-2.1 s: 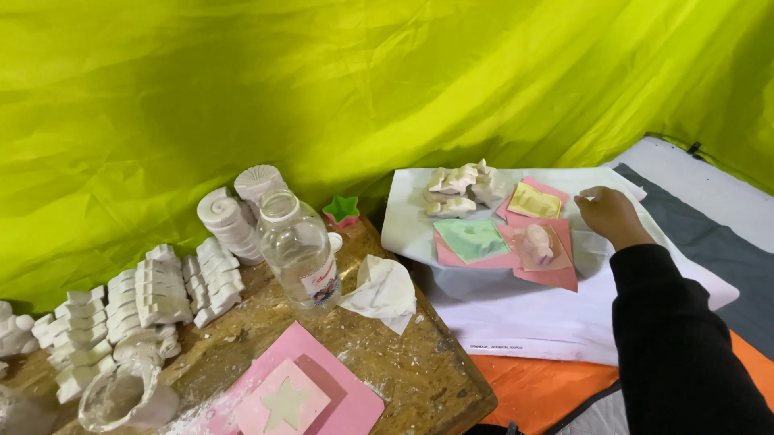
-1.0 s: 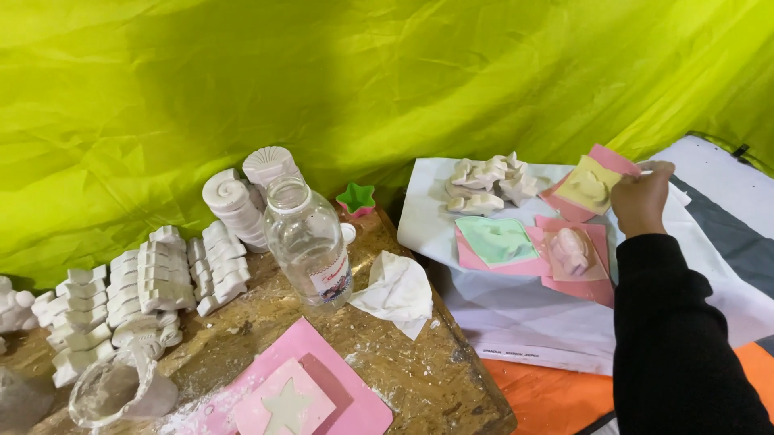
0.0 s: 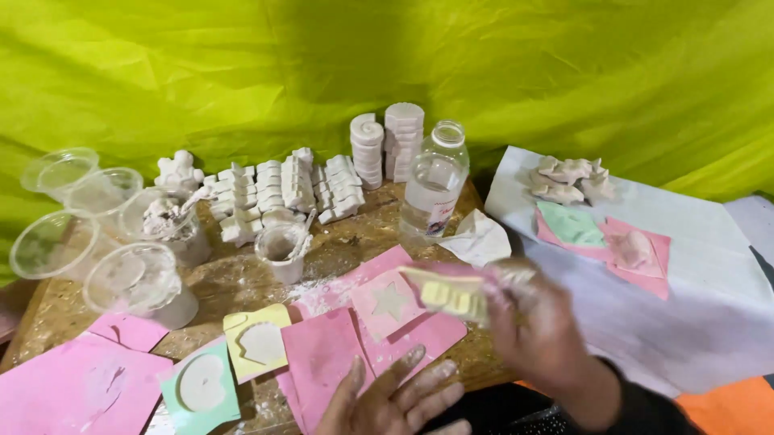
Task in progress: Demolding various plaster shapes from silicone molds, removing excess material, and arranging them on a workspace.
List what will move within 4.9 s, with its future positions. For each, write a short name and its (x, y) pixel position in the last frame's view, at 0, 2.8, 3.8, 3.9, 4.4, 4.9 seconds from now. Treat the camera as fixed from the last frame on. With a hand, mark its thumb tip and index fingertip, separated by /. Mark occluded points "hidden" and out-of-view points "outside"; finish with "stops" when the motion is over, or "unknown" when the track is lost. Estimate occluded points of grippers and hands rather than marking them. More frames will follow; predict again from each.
yellow silicone dolphin mold: (450, 296) hidden outside outside outside outside
small pink paper sheet: (447, 273) (313, 403) (331, 364) (329, 367) (298, 347) (102, 398)
left hand: (361, 359)/(419, 358) (276, 415)/(281, 422) outside/(236, 406) outside/(232, 405) outside/(119, 415) outside
right hand: (491, 289)/(484, 291) outside outside/(325, 381) outside/(326, 381) (336, 399)/(323, 369) outside/(116, 416)

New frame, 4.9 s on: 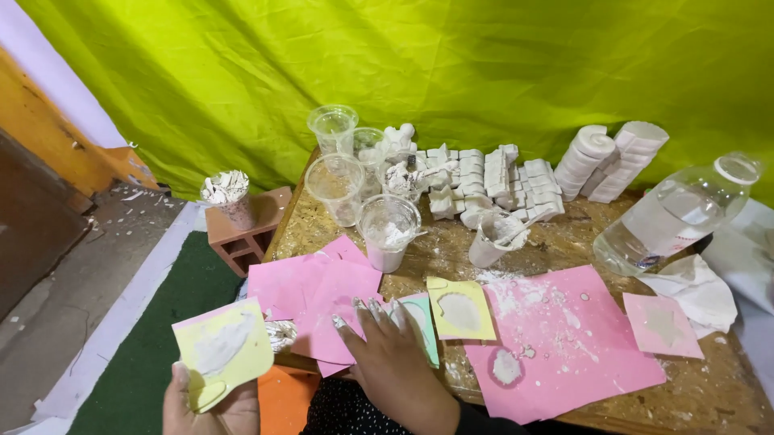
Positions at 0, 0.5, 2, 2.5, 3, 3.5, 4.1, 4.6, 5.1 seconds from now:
yellow silicone dolphin mold: (225, 352) (364, 364) (543, 300) (584, 281) stops
green silicone spiral shell mold: (420, 326) (420, 326) (407, 333) (404, 333) (469, 345) (603, 313) (579, 324) (584, 326) (579, 335)
white plaster spiral shell: (404, 323) (404, 323) (404, 326) (401, 326) (463, 336) (595, 304) (572, 320) (577, 322) (573, 330)
left hand: (174, 365)/(203, 333) (318, 348)/(337, 338) (389, 320)/(372, 300) (371, 310)/(371, 318) (435, 305)/(439, 321) (581, 253)/(565, 270) (576, 273)/(563, 290) (578, 280)/(552, 295) (572, 282)/(552, 295)
right hand: (354, 366)/(342, 328) (403, 423)/(434, 336) (570, 324)/(580, 305) (577, 327)/(585, 300) (581, 331)/(594, 322) (599, 340)/(605, 338) (630, 336)/(606, 318) (605, 336)/(608, 333) (608, 344)/(605, 328)

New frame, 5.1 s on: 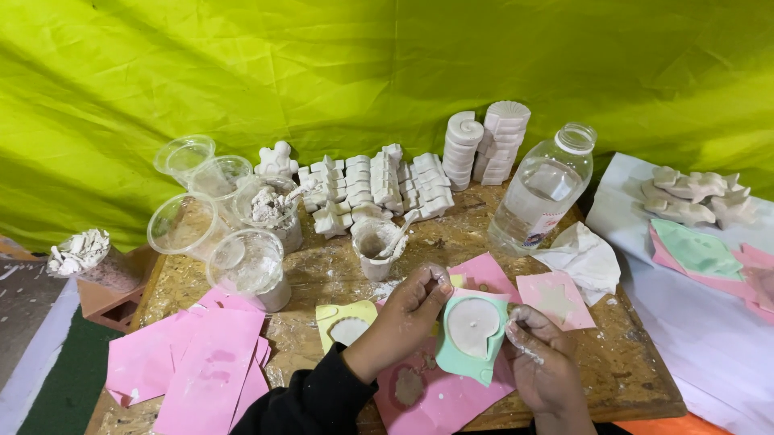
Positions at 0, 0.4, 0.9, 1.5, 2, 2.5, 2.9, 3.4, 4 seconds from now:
green silicone spiral shell mold: (473, 334) (474, 334) (468, 306) (473, 313) (479, 305) (441, 310) (439, 310) (441, 312) (454, 319)
white plaster spiral shell: (473, 326) (475, 327) (466, 299) (471, 304) (477, 297) hidden hidden hidden (449, 350)
left hand: (448, 284)/(430, 302) (448, 283)/(442, 298) (435, 271)/(433, 286) (439, 276)/(434, 288) (440, 278)/(446, 277) (424, 265)/(481, 275) (423, 267)/(475, 286) (432, 272)/(481, 287) (452, 284)/(480, 292)
right hand: (511, 331)/(507, 315) (511, 327)/(507, 317) (499, 323)/(498, 313) (504, 321)/(504, 319) (507, 320)/(507, 318) (428, 372)/(452, 343) (460, 367)/(455, 359) (474, 359)/(471, 351) (482, 350)/(464, 321)

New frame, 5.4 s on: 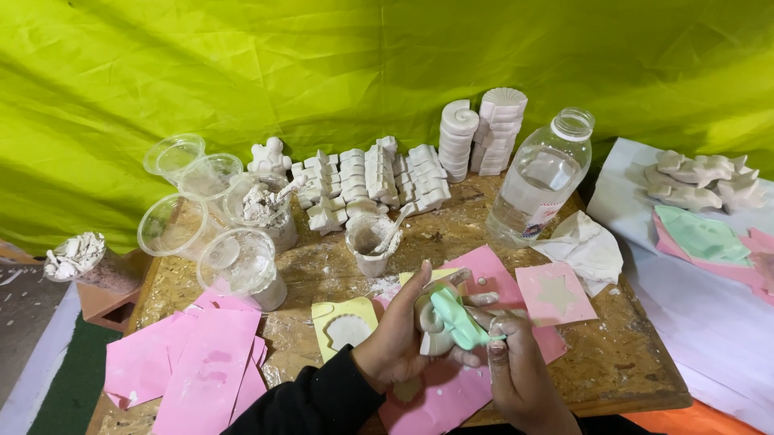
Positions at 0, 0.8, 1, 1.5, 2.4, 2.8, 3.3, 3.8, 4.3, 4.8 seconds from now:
green silicone spiral shell mold: (458, 317) (467, 320) (472, 317) (507, 321) (525, 327) (550, 327) (549, 319) (573, 331) (651, 372) (636, 363)
white plaster spiral shell: (433, 326) (434, 326) (434, 326) (435, 327) (443, 340) (445, 350) (441, 337) (446, 343) (434, 316) (433, 312)
left hand: (429, 261)/(482, 277) (436, 269)/(483, 278) (436, 269)/(483, 284) (437, 270)/(481, 282) (457, 288)/(497, 320) (469, 300)/(504, 332) (455, 285)/(500, 302) (450, 283)/(513, 308) (413, 259)/(464, 283) (410, 260)/(435, 284)
right hand: (493, 344)/(486, 313) (511, 347)/(498, 334) (514, 347)/(500, 334) (572, 337)/(555, 321) (529, 331)/(553, 325) (556, 320)/(591, 312) (550, 317)/(584, 300) (563, 318)/(608, 311) (640, 347)/(661, 344) (663, 323)/(682, 313)

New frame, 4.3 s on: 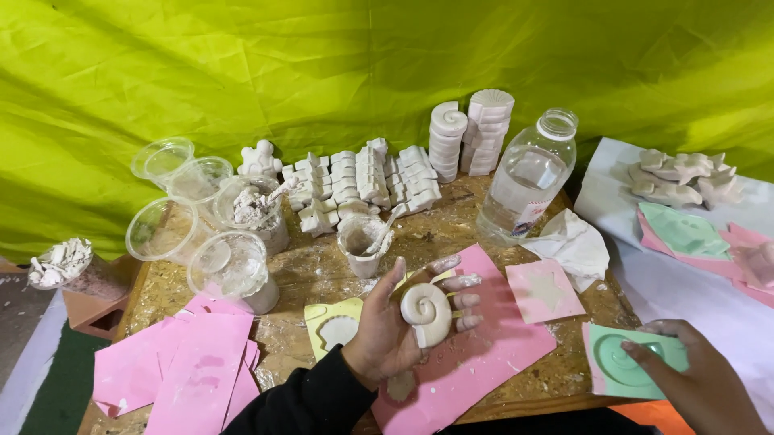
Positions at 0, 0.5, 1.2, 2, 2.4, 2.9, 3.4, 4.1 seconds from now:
green silicone spiral shell mold: (636, 362) (621, 354) stops
white plaster spiral shell: (426, 313) (425, 309) (448, 304) (478, 314) (477, 313) (479, 317) (477, 311) (483, 345)
left hand: (404, 258)/(454, 280) (402, 259)/(427, 282) (423, 277)/(457, 310) (467, 313)/(473, 282) (466, 313)/(473, 282) (466, 313)/(472, 285) (461, 309)/(467, 278) (471, 336)/(484, 286)
right hand: (626, 339)/(646, 336) (646, 315)/(664, 305) (454, 332)/(457, 318) (501, 308)/(487, 308) (499, 311)/(492, 298) (510, 309)/(506, 337) (503, 322)/(504, 318) (488, 328)/(489, 319)

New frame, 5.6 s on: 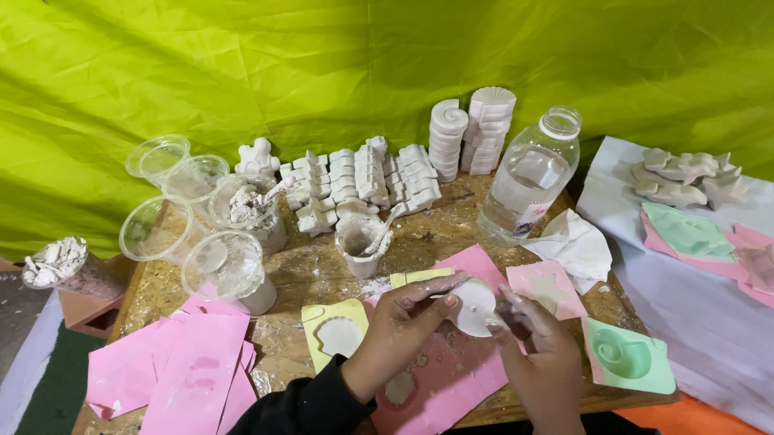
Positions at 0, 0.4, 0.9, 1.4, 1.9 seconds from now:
white plaster spiral shell: (474, 307) (483, 322) (492, 326) (482, 316) (477, 294)
left hand: (455, 300)/(466, 278) (442, 291)/(448, 288) (457, 312)/(452, 312) (449, 289)/(482, 311) (448, 295)/(459, 277)
right hand: (494, 325)/(506, 294) (505, 331)/(517, 323) (503, 338)/(514, 339) (495, 329)/(501, 329) (502, 309)/(496, 294)

